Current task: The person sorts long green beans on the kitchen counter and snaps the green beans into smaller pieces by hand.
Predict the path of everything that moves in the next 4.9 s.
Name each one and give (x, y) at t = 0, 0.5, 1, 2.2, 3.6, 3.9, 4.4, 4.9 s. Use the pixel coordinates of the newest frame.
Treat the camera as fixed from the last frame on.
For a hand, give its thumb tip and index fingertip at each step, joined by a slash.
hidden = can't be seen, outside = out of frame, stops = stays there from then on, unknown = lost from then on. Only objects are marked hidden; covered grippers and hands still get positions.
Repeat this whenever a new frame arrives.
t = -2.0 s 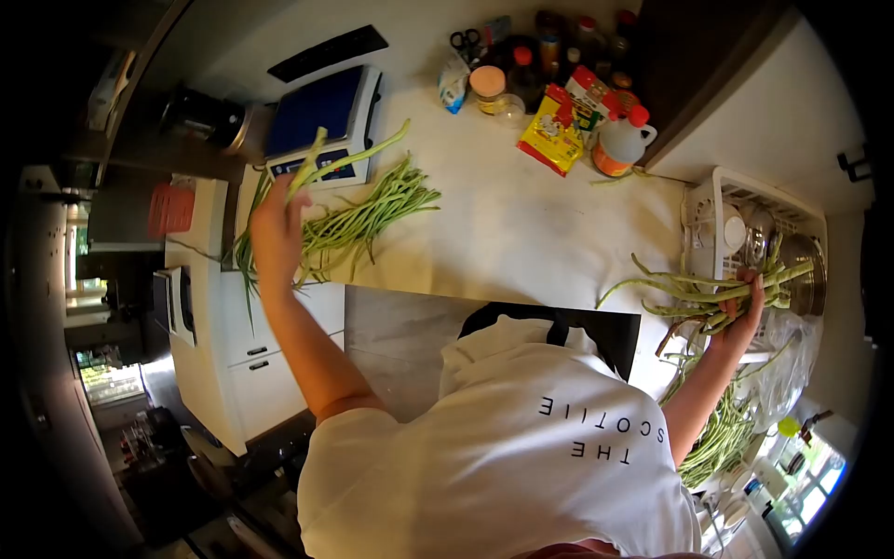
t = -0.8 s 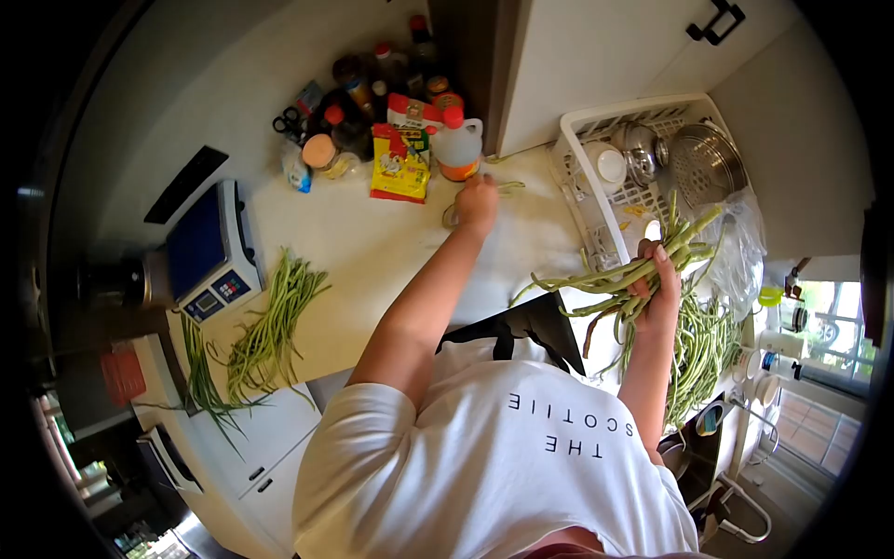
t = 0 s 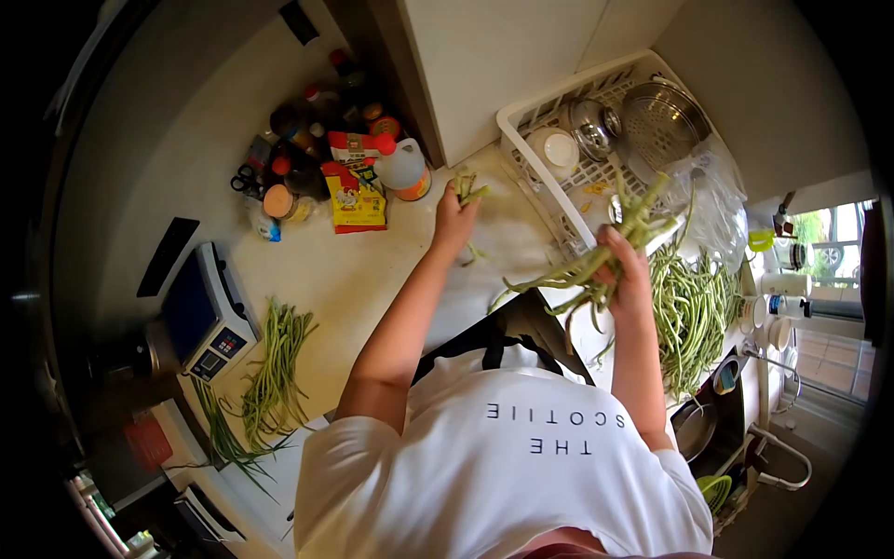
bunch of green beans: (608, 259) (500, 220) (434, 237) (425, 247) (436, 256) stops
small handful of green beans: (464, 196) (451, 220) hidden hidden hidden hidden hidden hidden
left hand: (475, 193)/(472, 190) (471, 209)/(487, 191) (420, 216)/(437, 200) (454, 261)/(432, 215) (433, 295)/(409, 255) (290, 343)/(252, 342) (301, 346)/(271, 332) (281, 328)/(278, 321)
right hand: (614, 234)/(608, 237) (477, 212)/(487, 195) (426, 220)/(434, 191) (530, 289)/(523, 287) (519, 300)/(514, 298) (514, 299)/(511, 297) (503, 301)/(502, 297) unknown

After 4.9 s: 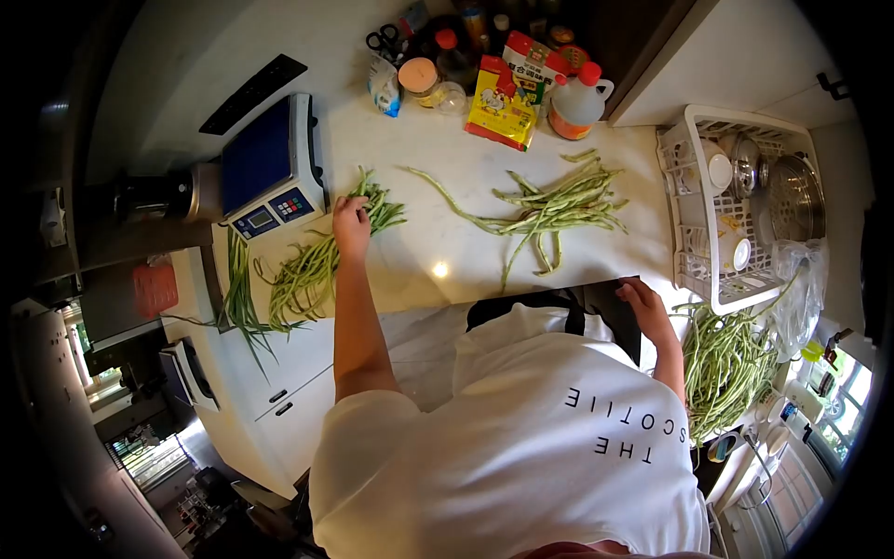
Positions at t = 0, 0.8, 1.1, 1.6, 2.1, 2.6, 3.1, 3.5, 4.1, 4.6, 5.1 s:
long green bean: hidden hidden hidden hidden (732, 450) (742, 485) (740, 490) (737, 485) (745, 493) (736, 498) (744, 492)
left hand: (362, 208)/(362, 199) (515, 219)/(524, 214) (615, 271)/(625, 273) (682, 382)/(696, 382) (724, 430)/(730, 432) (731, 454)/(746, 452) (735, 472)/(731, 467) (732, 470)/(721, 473) (738, 476)/(730, 477) (728, 479)/(748, 476) (735, 423)/(742, 419)

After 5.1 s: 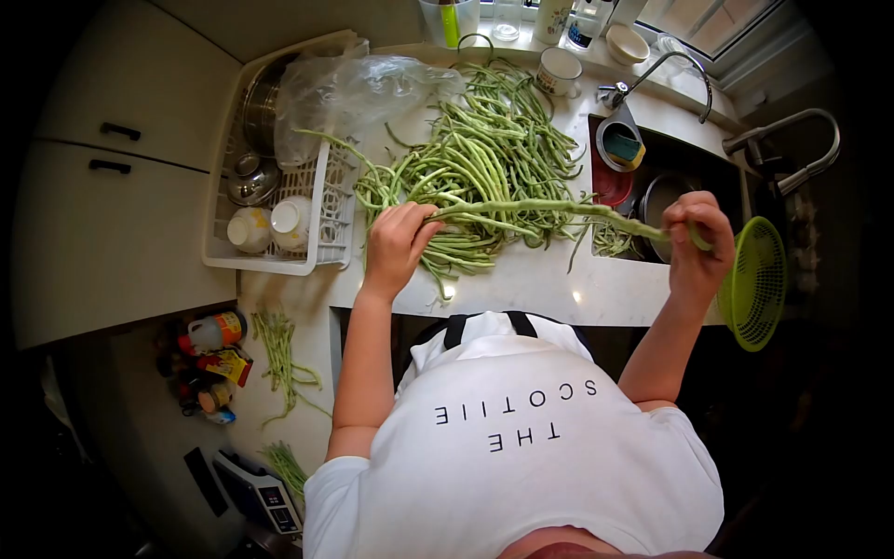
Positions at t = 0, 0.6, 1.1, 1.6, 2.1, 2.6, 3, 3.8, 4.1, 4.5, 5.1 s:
long green bean: (538, 205) (514, 178) (457, 173) (436, 219) (274, 373) (262, 428) (270, 417) hidden hidden hidden hidden
long green bean: hidden hidden hidden hidden hidden hidden hidden (522, 226) (504, 220) (492, 251) (483, 252)
left hand: (439, 223)/(433, 213) (453, 183)/(474, 193) (405, 180)/(419, 183) (359, 284)/(360, 265) (284, 416)/(273, 409) (289, 410)/(272, 403) (264, 351)/(244, 350) (503, 234)/(512, 217) (483, 233)/(490, 218) (486, 257)/(489, 243) (487, 255)/(481, 249)
right hand: (667, 224)/(681, 209) (707, 194)/(703, 181) (652, 189)/(651, 165) (615, 201)/(617, 175) (358, 311)/(340, 304) (334, 333)/(323, 330) (443, 295)/(433, 296) (522, 239)/(522, 213) (537, 231)/(533, 211) (513, 260)/(511, 243) (495, 260)/(499, 254)

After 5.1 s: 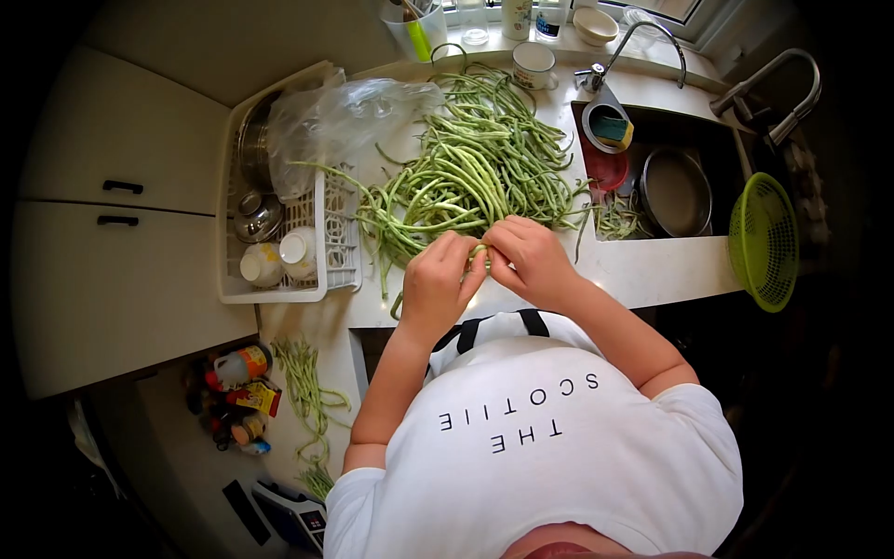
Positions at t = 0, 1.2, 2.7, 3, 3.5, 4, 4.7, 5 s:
long green bean: (478, 253) (408, 226) (369, 267) (379, 273) (458, 254) (407, 257) (415, 264) (427, 265)
long green bean: hidden hidden hidden (500, 207) (498, 223) (489, 231) (481, 237) (480, 242)
left hand: (482, 255)/(475, 251) (339, 193)/(350, 177) (319, 228)/(335, 222) (359, 228)/(372, 216) (479, 231)/(493, 202) (460, 246)/(482, 219) (473, 247)/(478, 234) (481, 247)/(481, 236)
right hand: (491, 259)/(494, 253) (485, 268)/(465, 290) (493, 222)/(507, 219) (502, 221)/(512, 212) (508, 221)/(505, 215) (525, 217)/(500, 235) (504, 245)/(497, 233) (497, 247)/(501, 248)

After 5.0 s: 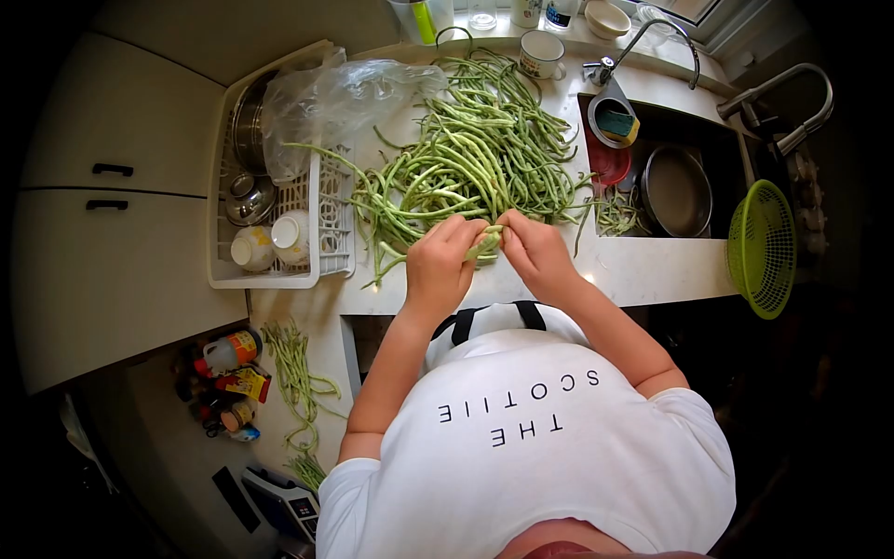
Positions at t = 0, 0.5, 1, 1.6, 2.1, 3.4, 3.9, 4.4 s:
long green bean: (426, 256) (415, 243) (424, 241) (381, 250) (385, 254) (360, 266) (405, 209) (388, 211)
long green bean: (482, 235) (437, 223) (452, 211) (421, 211) (422, 223) (349, 249) (408, 200) (389, 201)
long pale green bean: hidden hidden hidden hidden hidden (456, 143) (433, 197) (412, 184)
left hand: (483, 240)/(483, 228) (443, 227)/(468, 226) (426, 192)/(438, 185) (352, 207)/(358, 197) (369, 218)/(373, 209) (360, 225)/(363, 217) (417, 180)/(434, 183) (395, 180)/(417, 181)
right hand: (499, 240)/(503, 242) (627, 174)/(628, 159) (485, 245)/(468, 241) (499, 245)/(491, 240) (502, 241)/(499, 235) (481, 163)/(480, 162) (505, 187)/(497, 174) (495, 244)/(493, 261)

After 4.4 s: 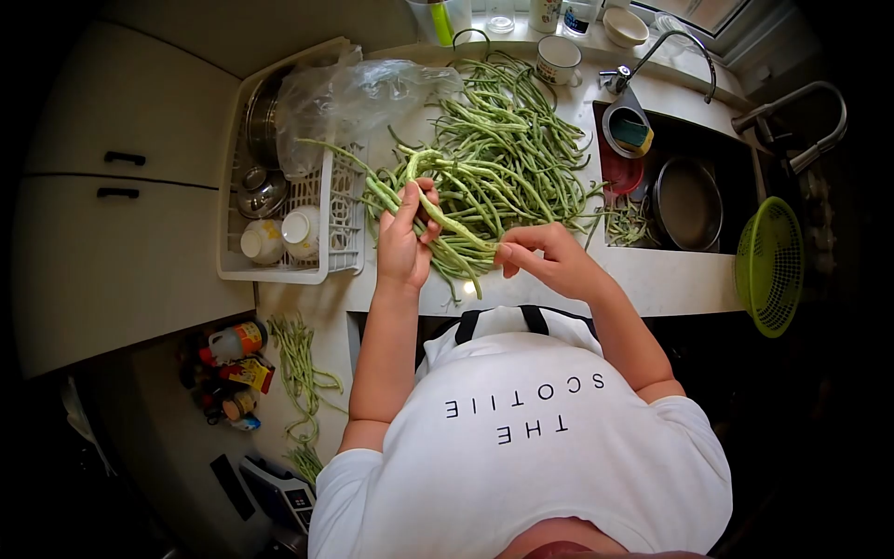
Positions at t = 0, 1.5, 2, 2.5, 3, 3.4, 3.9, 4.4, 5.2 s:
long green bean: (398, 214) (309, 302) (192, 349) (182, 376) (213, 350) (221, 340) (240, 320) (272, 295) (435, 254)
long green bean: (400, 204) (311, 289) (195, 334) (186, 363) (218, 341) (225, 333) (246, 312) (278, 288) (440, 248)
long pale green bean: (423, 189) (417, 221) (291, 246) (325, 236) (368, 249) (370, 262) (389, 298) (396, 278) (466, 206)
left hand: (406, 183)/(428, 184) (341, 260)/(367, 236) (143, 357)/(148, 321) (140, 395)/(137, 374) (165, 346)/(171, 328) (170, 335)/(181, 319) (199, 311)/(210, 299) (231, 277)/(245, 264) (497, 253)/(506, 243)
right hand: (502, 252)/(500, 268) (443, 227)/(429, 211) (429, 190)/(423, 180) (486, 151)/(475, 134) (539, 172)/(513, 159) (560, 167)/(554, 176) (545, 227)/(544, 246) (539, 249)/(547, 252) (536, 254)/(515, 272)

